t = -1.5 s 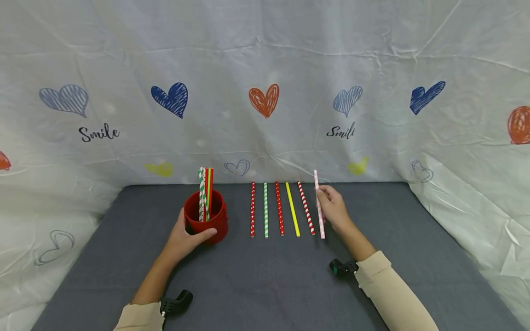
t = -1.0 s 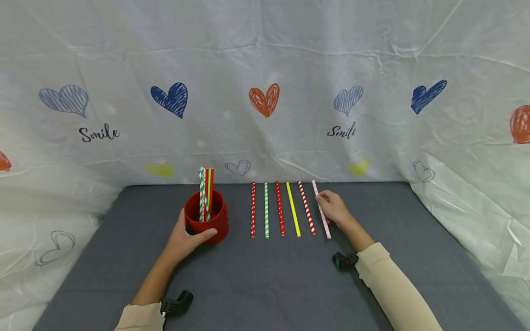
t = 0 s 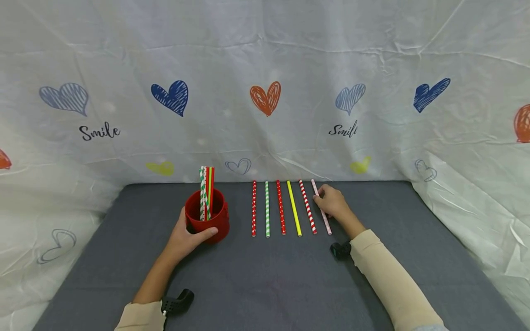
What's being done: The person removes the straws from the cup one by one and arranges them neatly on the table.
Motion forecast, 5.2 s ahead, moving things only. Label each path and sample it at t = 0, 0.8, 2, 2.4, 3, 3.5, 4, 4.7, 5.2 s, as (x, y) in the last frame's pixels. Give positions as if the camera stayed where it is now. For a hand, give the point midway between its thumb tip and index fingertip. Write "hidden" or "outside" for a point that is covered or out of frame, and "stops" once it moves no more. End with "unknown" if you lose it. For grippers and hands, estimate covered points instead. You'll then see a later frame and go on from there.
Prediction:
right hand: (315, 196) (316, 196) (302, 190) (273, 187) (228, 192) (209, 197) (202, 204) stops

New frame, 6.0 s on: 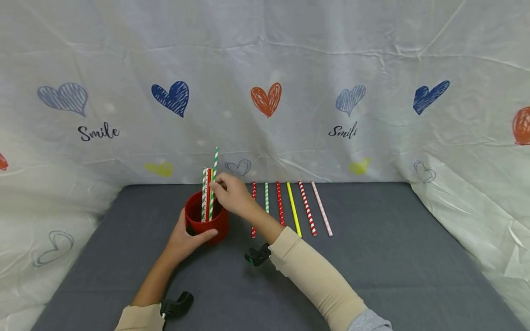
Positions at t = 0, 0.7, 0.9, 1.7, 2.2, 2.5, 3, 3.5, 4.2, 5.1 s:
dark green and white striped straw: (214, 184) (219, 188) (221, 190) (230, 215) (235, 236) (239, 241) (247, 259) (254, 270) (254, 282) (252, 283)
right hand: (209, 187) (216, 184) (217, 186) (227, 211) (233, 233) (236, 239) (244, 257) (251, 270) (256, 282) (250, 279)

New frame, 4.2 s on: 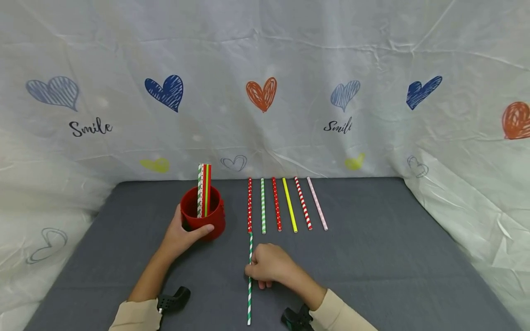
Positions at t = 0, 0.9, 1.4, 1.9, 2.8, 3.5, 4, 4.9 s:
solid red straw: (209, 188) (209, 188) (209, 188) (209, 188) (209, 188) (206, 194) (201, 203) (202, 206)
right hand: (252, 276) (246, 273) (233, 243) (219, 204) (203, 186) (203, 192) (198, 210) (198, 212)

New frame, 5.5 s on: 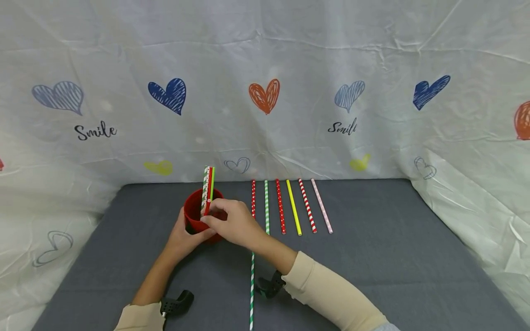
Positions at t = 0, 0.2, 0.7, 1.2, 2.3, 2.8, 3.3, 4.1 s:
solid red straw: (206, 212) (206, 215) (216, 208) (230, 202) (254, 201) (257, 223) (266, 247) (270, 279)
right hand: (200, 219) (202, 220) (210, 211) (226, 203) (253, 196) (255, 205) (257, 235) (261, 269)

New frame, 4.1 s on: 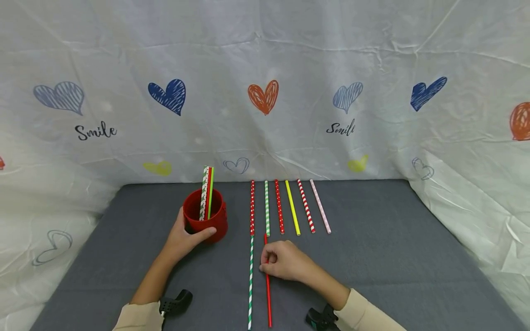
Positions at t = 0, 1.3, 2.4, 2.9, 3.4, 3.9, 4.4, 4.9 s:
light green and white striped straw: (204, 193) (204, 193) (204, 193) (204, 193) (204, 193) (200, 194) (192, 194) (185, 198)
right hand: (260, 269) (269, 268) (255, 236) (229, 206) (203, 198) (197, 196) (192, 209) (193, 215)

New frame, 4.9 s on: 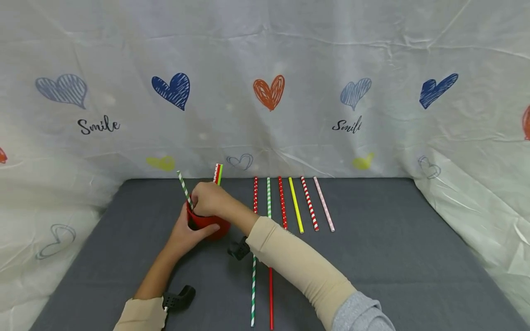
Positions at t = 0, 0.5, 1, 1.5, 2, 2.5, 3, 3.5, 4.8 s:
light green and white striped straw: (188, 195) (189, 190) (195, 176) (204, 173) (213, 167) (222, 173) (233, 191) (247, 212) (272, 254)
right hand: (197, 212) (192, 206) (193, 188) (199, 182) (206, 174) (214, 182) (225, 198) (242, 216) (267, 264)

